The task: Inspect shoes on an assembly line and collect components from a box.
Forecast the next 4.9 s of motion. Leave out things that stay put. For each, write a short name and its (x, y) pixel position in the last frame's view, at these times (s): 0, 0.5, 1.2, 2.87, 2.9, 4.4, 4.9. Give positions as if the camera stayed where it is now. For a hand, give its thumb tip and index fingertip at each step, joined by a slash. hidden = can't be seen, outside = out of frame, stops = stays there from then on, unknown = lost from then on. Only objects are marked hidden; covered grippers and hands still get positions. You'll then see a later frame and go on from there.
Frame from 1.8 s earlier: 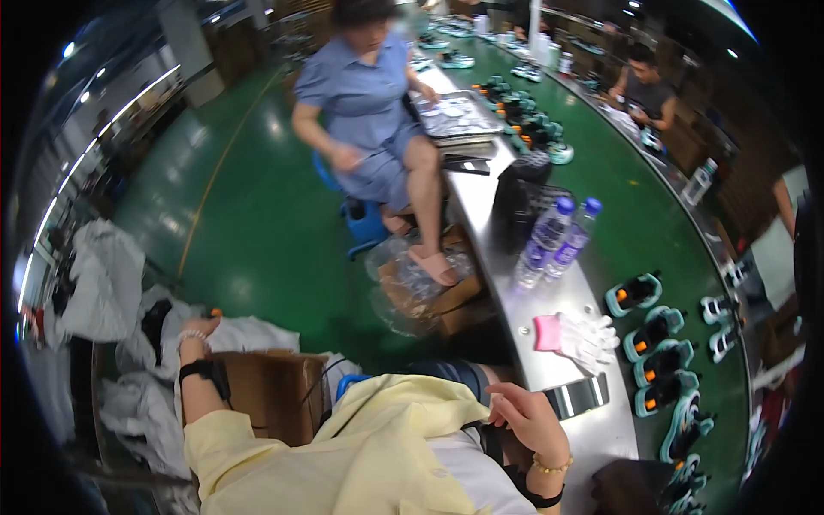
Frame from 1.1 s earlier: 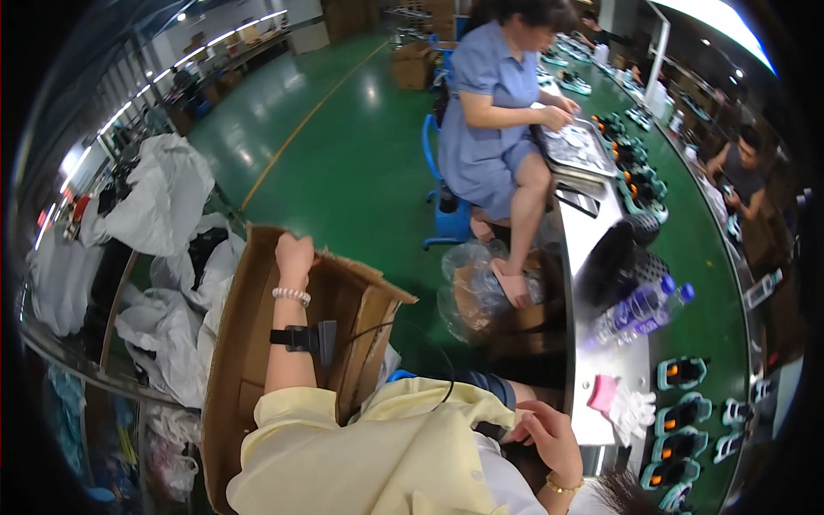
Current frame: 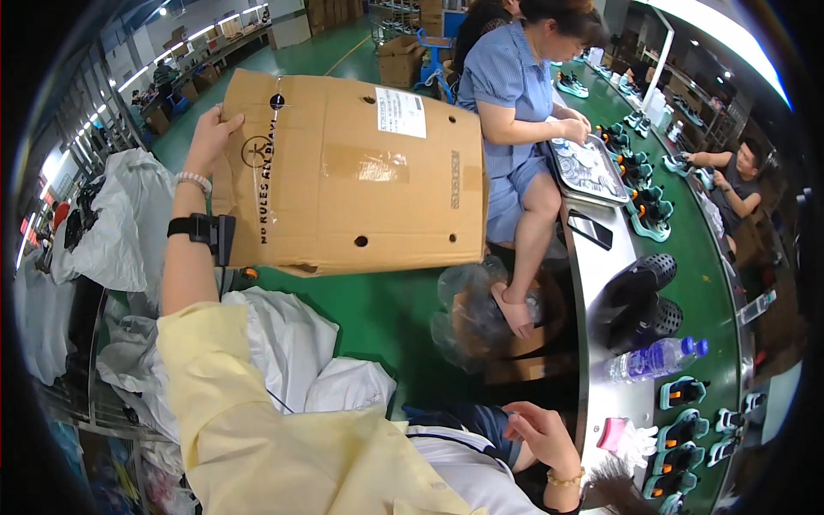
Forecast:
brown cardboard box: (350, 174) (294, 232) (333, 233) hidden hidden hidden hidden
black and mint sneaker: (678, 460) (678, 460) (678, 460) (678, 460) (678, 460) (670, 393) (670, 388)
left hand: (242, 112)/(243, 111) (307, 207)/(306, 203) (372, 286)/(373, 294) (676, 361)/(678, 356) (679, 365)/(681, 359) (686, 380)/(676, 377) (683, 378)/(675, 380)
right hand: (513, 419)/(507, 412) (469, 357)/(465, 356) (483, 352)/(480, 350) outside outside (684, 396)/(688, 407) (680, 382)/(674, 386)

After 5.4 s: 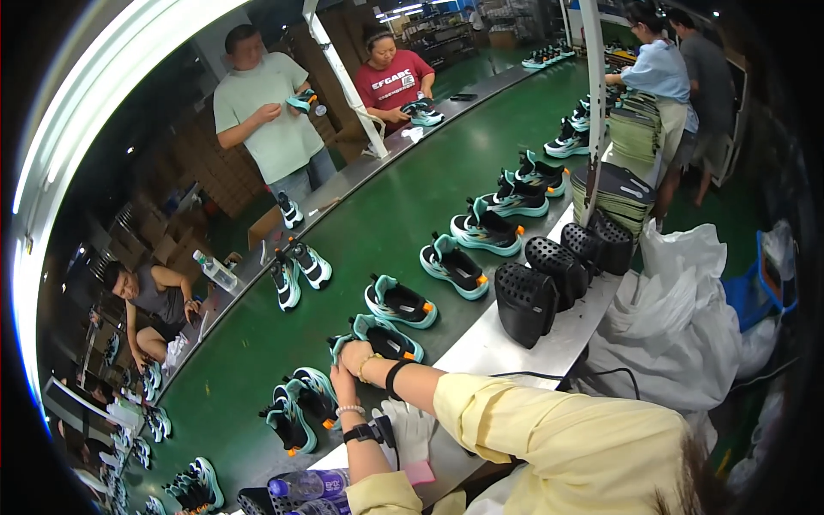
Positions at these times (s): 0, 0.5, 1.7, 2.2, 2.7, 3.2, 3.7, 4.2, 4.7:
black and mint sneaker: (353, 355) (362, 359) (335, 374) stops
black and mint sneaker: (389, 340) (389, 340) (373, 347) (365, 341) (353, 358) stops
black and mint sneaker: (400, 303) (400, 303) (400, 303) (400, 303) (400, 303) (382, 316) (422, 315) stops
black perforated shoe insert: hidden hidden (390, 350) (367, 344) hidden hidden hidden hidden hidden
black perforated shoe insert: hidden hidden hidden hidden hidden hidden (548, 254) (420, 310) hidden
left hand: (338, 352)/(342, 351) (361, 354)/(332, 343) (402, 370)/(386, 361) (397, 373)/(388, 372) (357, 384)/(347, 372) (408, 328)/(399, 324) (420, 323)/(416, 319) (401, 296)/(403, 307) (409, 301)/(408, 309)
right hand: (343, 361)/(344, 355) (493, 286)/(486, 266) (401, 356)/(409, 332) (373, 344)/(376, 344) (366, 377)/(362, 364) (536, 295)/(563, 281) (540, 279)/(572, 266) (416, 307)/(435, 293) (417, 305)/(422, 309)

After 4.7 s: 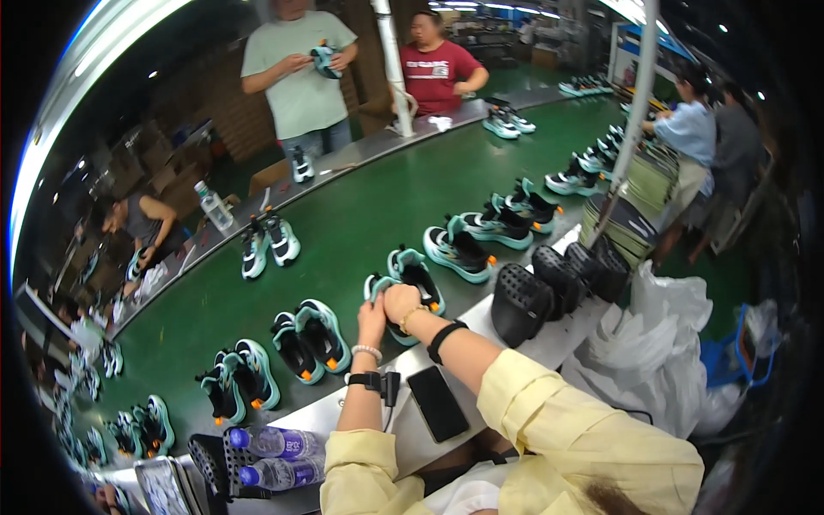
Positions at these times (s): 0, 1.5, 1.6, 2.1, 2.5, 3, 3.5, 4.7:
black and mint sneaker: (390, 309) (376, 298) stops
black and mint sneaker: (417, 278) (411, 275) (402, 281) (408, 274) (401, 274) (404, 281) stops
black and mint sneaker: (458, 251) (458, 251) (458, 251) (458, 251) (458, 251) (452, 252) (444, 268) (450, 271)
black perforated shoe insert: hidden (426, 281) (401, 281) hidden hidden hidden hidden hidden
black perforated shoe insert: hidden hidden hidden hidden hidden (541, 259) (462, 263) hidden
left hand: (381, 291)/(378, 299) (423, 310)/(414, 298) (422, 308)/(411, 299) (425, 312)/(415, 308) (434, 278)/(426, 272) (479, 258)/(462, 272) (430, 253)/(413, 251) (457, 272)/(431, 249)
right hand: (387, 297)/(392, 301) (436, 288)/(449, 276) (408, 283)/(416, 275) (407, 274)/(407, 274) (529, 251)/(546, 243) (547, 275)/(573, 271) (463, 258)/(484, 248) (563, 240)/(561, 222)

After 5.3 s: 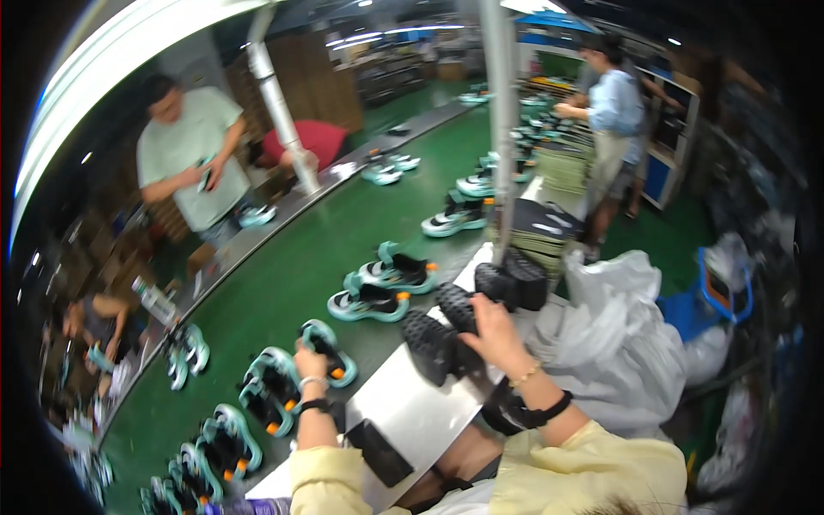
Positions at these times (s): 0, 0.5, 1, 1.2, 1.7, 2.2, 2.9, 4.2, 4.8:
black and mint sneaker: (327, 353) (303, 364) stops
black and mint sneaker: (368, 301) (368, 301) (352, 309) (344, 327) (331, 339) (324, 345) (323, 352) (311, 365) (311, 365)
black and mint sneaker: (399, 270) (399, 270) (399, 270) (399, 270) (399, 270) (399, 270) (399, 270) (399, 270) (343, 338)
black perforated shoe insert: (457, 306) (457, 298) (455, 299) (453, 298) (336, 344) hidden hidden hidden hidden
black perforated shoe insert: hidden hidden hidden hidden hidden hidden hidden (420, 326) (421, 305)
left hand: (320, 355)/(306, 339) (302, 310)/(326, 309) (373, 316)/(363, 314) (357, 340)/(345, 335) (345, 366)/(336, 355) (339, 373)/(331, 368) (321, 374)/(317, 360) (392, 326)/(379, 303) (364, 353)/(357, 352)
right hand: (466, 334)/(474, 301) (457, 327)/(472, 299) (453, 327)/(472, 304) (455, 327)/(470, 300) (349, 354)/(363, 336) (320, 345)/(322, 345) (297, 364)/(305, 352) (428, 336)/(451, 323) (427, 324)/(459, 310)

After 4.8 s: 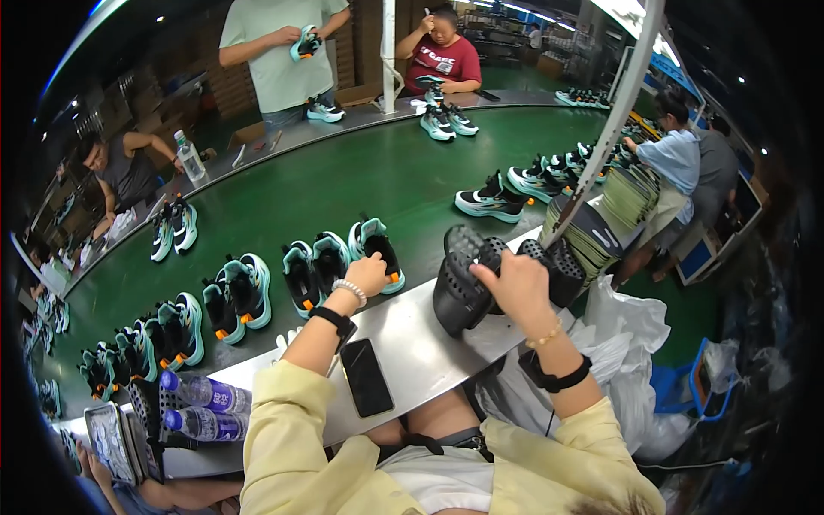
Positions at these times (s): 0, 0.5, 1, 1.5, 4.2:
black and mint sneaker: (376, 254) (370, 263) (361, 256) (370, 265) (343, 267)
black perforated shoe insert: (474, 250) (369, 261) hidden hidden hidden
left hand: (386, 278)/(379, 273) (361, 233)/(356, 239) (360, 242)/(357, 249) (374, 261)/(351, 238) unknown
right hand: (473, 270)/(506, 271) (366, 253)/(382, 247) (361, 248)/(364, 255) (428, 145)/(431, 137) unknown

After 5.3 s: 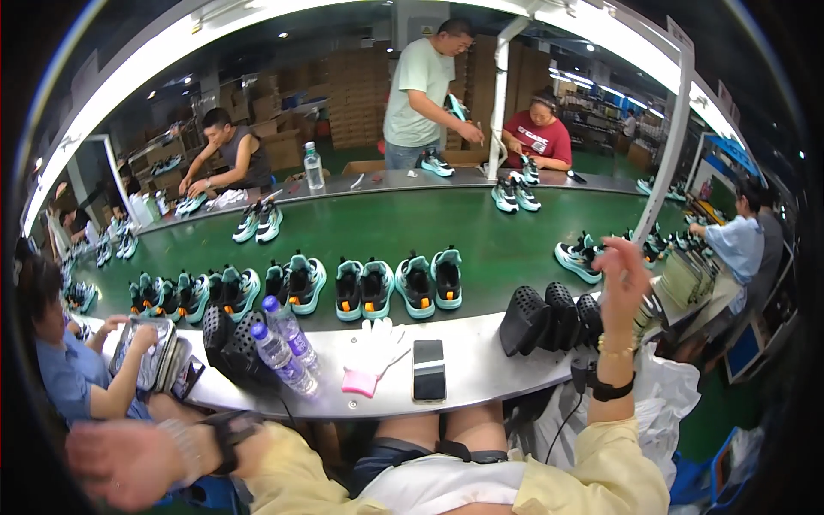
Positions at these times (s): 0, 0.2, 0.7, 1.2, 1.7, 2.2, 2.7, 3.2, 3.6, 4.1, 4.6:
black perforated shoe insert: hidden (566, 297) (565, 299) (540, 264) (443, 275) hidden hidden hidden hidden hidden hidden
left hand: (122, 455)/(100, 457) (402, 349)/(400, 321) (413, 374)/(408, 350) (462, 332)/(456, 312) (444, 303)/(442, 295) (443, 305)/(436, 303) (439, 347)/(440, 352) (371, 471)/(367, 475) (440, 340)/(425, 330) (436, 337)/(426, 320) (425, 428)/(419, 429)
right hand: (610, 252)/(606, 242) (569, 297)/(581, 284) (565, 322)/(580, 306) (545, 291)/(555, 276) (444, 284)/(455, 275) (440, 276)/(442, 278) (512, 364)/(503, 367) (523, 458)/(518, 455) (508, 329)/(504, 327) (529, 348)/(525, 344) (570, 388)/(565, 395)

